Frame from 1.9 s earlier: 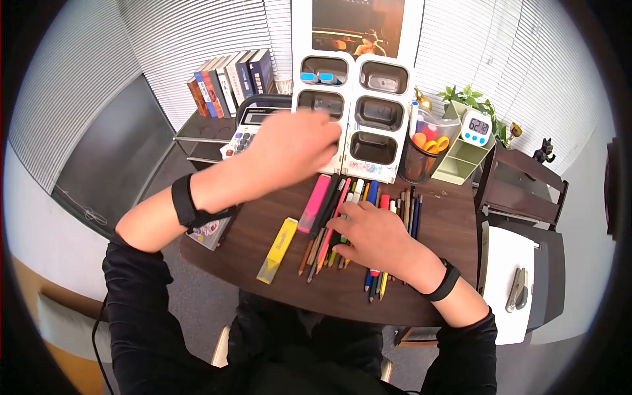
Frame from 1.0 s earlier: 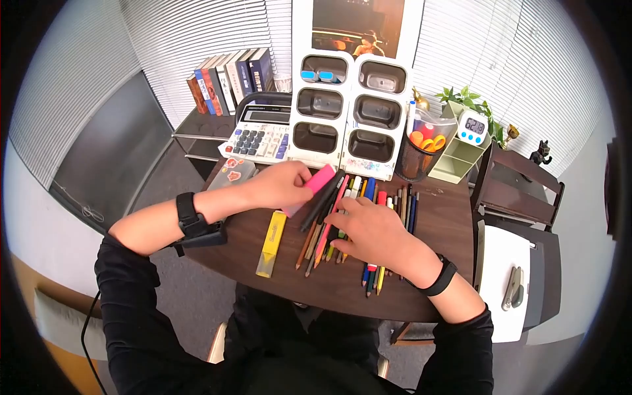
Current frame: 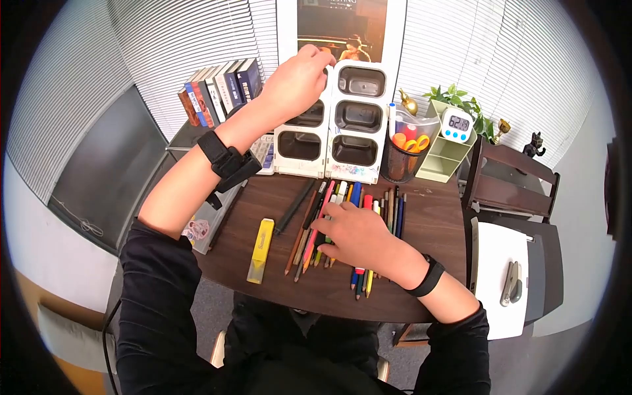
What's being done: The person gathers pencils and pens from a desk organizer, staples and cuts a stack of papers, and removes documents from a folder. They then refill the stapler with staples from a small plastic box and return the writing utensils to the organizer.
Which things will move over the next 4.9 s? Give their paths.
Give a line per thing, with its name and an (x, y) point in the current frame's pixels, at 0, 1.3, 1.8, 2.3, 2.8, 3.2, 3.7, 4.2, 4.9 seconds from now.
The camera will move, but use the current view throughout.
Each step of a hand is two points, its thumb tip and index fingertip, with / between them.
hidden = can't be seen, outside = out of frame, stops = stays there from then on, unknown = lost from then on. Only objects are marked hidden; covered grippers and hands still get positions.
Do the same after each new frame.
yellow flat plastic case: (261, 251) (261, 251) (260, 249) (268, 110) (289, 77) (290, 77) (291, 76) (288, 77) (285, 78)
white pen with black cap: (332, 201) (332, 201) (332, 201) (332, 201) (332, 201) (332, 201) (332, 201) (332, 201) (317, 213)
left hand: (321, 71)/(329, 62) (292, 92)/(303, 76) (268, 245)/(269, 211) (268, 116)/(273, 97) (290, 75)/(295, 61) (279, 54)/(280, 47) (291, 84)/(294, 68) (289, 86)/(294, 73) (298, 76)/(300, 62)
right hand: (328, 248)/(321, 227) (326, 246)/(322, 227) (327, 246)/(319, 227) (325, 245)/(322, 227) (325, 246)/(321, 227) (327, 247)/(320, 227) (325, 247)/(316, 226) (325, 246)/(314, 225) (330, 250)/(313, 242)

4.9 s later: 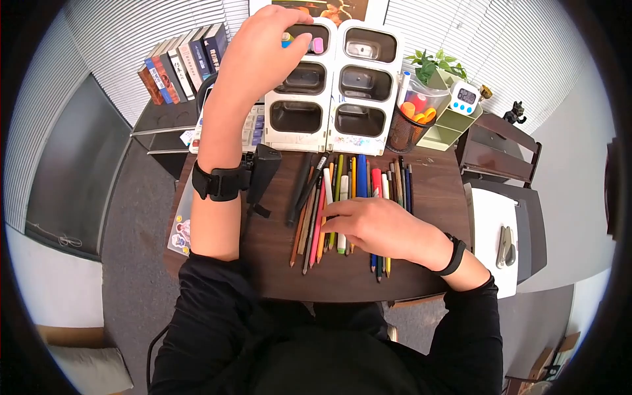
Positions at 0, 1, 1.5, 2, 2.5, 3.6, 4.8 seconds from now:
white pen with black cap: (329, 196) (373, 133) (370, 83) (352, 91) (366, 93) stops
white pen with black cap: (385, 190) (385, 190) (385, 190) (385, 190) (386, 200) (351, 92) (351, 92)
thick black marker: (298, 190) (294, 192) (281, 196) (286, 193) (283, 193) (289, 193) (279, 132)
left hand: (306, 36)/(307, 18) (276, 201)/(295, 191) (267, 207)/(283, 197) (270, 207)/(292, 189) (270, 206)/(294, 177) (275, 206)/(299, 179) (265, 137)/(285, 120)
right hand: (349, 236)/(330, 230) (399, 134)/(395, 102) (384, 95)/(376, 77) (371, 107)/(359, 95) (400, 219)/(391, 211) (351, 216)/(333, 207) (372, 209)/(361, 207)

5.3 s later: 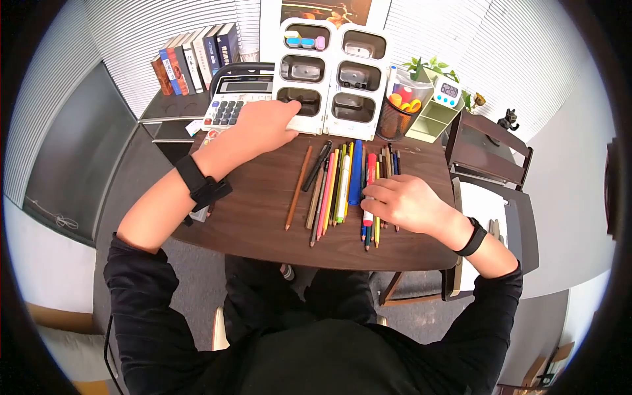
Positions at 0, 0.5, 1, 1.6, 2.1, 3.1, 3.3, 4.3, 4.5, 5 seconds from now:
white marker with red cap: (370, 190) (311, 127) (309, 110) stops
thick blue marker: (357, 173) (357, 173) (357, 173) (352, 172) (296, 129) (284, 108) stops
white marker with green end: (344, 189) (344, 189) (344, 189) (344, 189) (344, 189) (332, 191) (338, 154) (293, 108) stops
slim black pen: (317, 166) (317, 166) (317, 166) (317, 166) (317, 166) (317, 166) (317, 166) (317, 166) (287, 158) (296, 161)
left hand: (287, 128)/(293, 107) (287, 126)/(292, 103) (297, 152)/(289, 145) (296, 89)/(290, 78) (275, 83)/(271, 72) (291, 76)/(285, 61) (290, 76)/(285, 62) (293, 77)/(287, 62) stops
right hand: (382, 210)/(372, 202) (325, 141)/(319, 131) (351, 150)/(347, 144) (366, 193)/(356, 187) (317, 150)/(305, 137) (344, 195)/(337, 190) (343, 159)/(335, 152) (327, 166)/(318, 158) (322, 171)/(305, 162) (324, 166)/(313, 159)

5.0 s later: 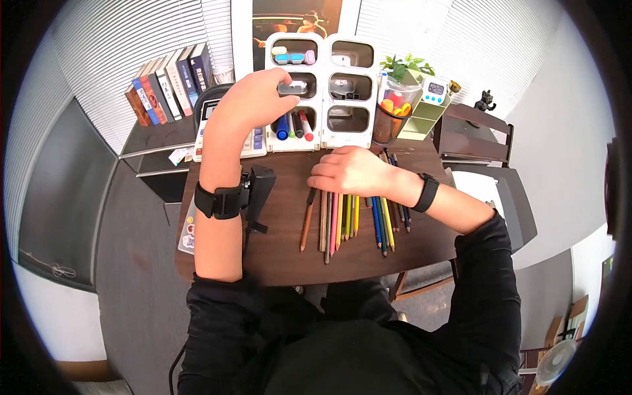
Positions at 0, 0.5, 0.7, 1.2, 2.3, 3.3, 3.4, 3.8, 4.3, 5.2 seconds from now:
slim black pen: (315, 186) (422, 85) (410, 90) (397, 93) (397, 102) stops
navy blue pencil: (402, 196) (402, 196) (402, 196) (402, 196) (398, 198) (394, 184) (395, 185) (401, 184) (403, 182) (399, 186)
left hand: (294, 100)/(284, 83) (296, 101)/(287, 85) (298, 103)/(288, 87) (301, 104)/(293, 88) (301, 104)/(294, 87) (302, 106)/(293, 88) (302, 105)/(293, 88) (302, 106)/(295, 88) stops
right hand: (331, 183)/(320, 177) (418, 90)/(422, 82) (409, 97)/(415, 87) (398, 94)/(397, 77) (395, 187)/(394, 170) (383, 179)/(385, 168) (382, 180)/(384, 173) (385, 172)/(385, 171) (386, 169)/(385, 166) (380, 173)/(390, 165)

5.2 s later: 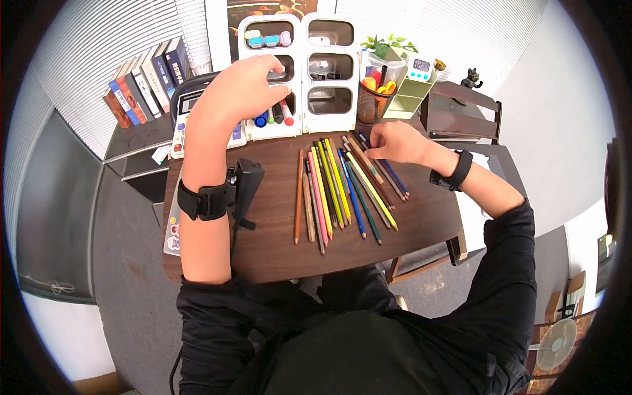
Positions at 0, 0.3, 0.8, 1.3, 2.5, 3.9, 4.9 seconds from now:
dark pencil: (382, 167) (385, 166) (388, 164) (374, 164) (326, 110) stops
dark brown pencil: (372, 173) (372, 173) (372, 173) (372, 173) (374, 172) (336, 111) (336, 111)
dark brown pencil: (368, 177) (368, 177) (368, 177) (368, 177) (368, 177) (371, 177) (347, 105)
left hand: (284, 87)/(276, 69) (284, 88)/(276, 69) (287, 89)/(279, 68) (287, 89)/(279, 69) (290, 91)/(282, 70) (304, 120)/(295, 116) (293, 159)/(277, 163)
right hand: (369, 154)/(379, 145) (369, 154)/(380, 151) (368, 155)/(368, 145) (364, 160)/(366, 148) (355, 153)/(366, 152) (355, 158)/(367, 159) (352, 100)/(347, 92)

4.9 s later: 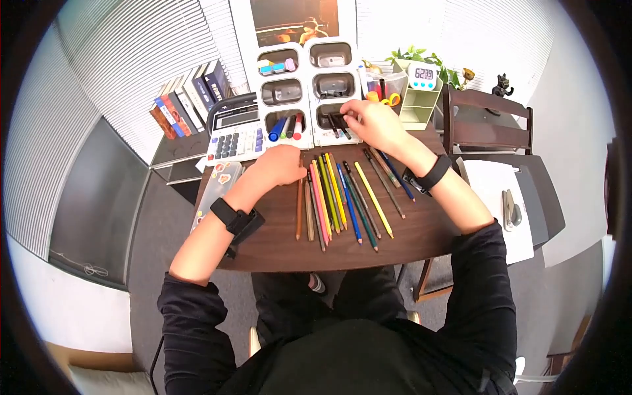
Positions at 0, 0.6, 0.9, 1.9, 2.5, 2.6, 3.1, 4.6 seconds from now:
orange-brown pencil: (299, 197) (296, 80) (338, 42) hidden (319, 63) stops
pale yellow pencil: (373, 199) (373, 199) (382, 198) (323, 60) (317, 63) stops
gray pencil: (362, 199) (362, 199) (362, 199) (362, 199) (362, 199) (362, 199) (364, 206) (315, 138)
gray-brown pencil: (384, 184) (384, 184) (384, 184) (384, 184) (388, 187) (388, 187) (378, 188) (351, 124)
left hand: (302, 170)/(289, 173) (305, 48)/(304, 33) (329, 29)/(324, 21) (313, 86)/(311, 79) (337, 180)/(339, 174) (343, 182)/(344, 176) (347, 186)/(346, 186) (293, 142)/(296, 133)
right hand: (350, 116)/(346, 108) (365, 182)/(378, 178) (368, 184)/(386, 188) (329, 61)/(325, 53) (366, 171)/(377, 165) (363, 171)/(376, 165) (364, 168)/(377, 163) (352, 130)/(353, 118)

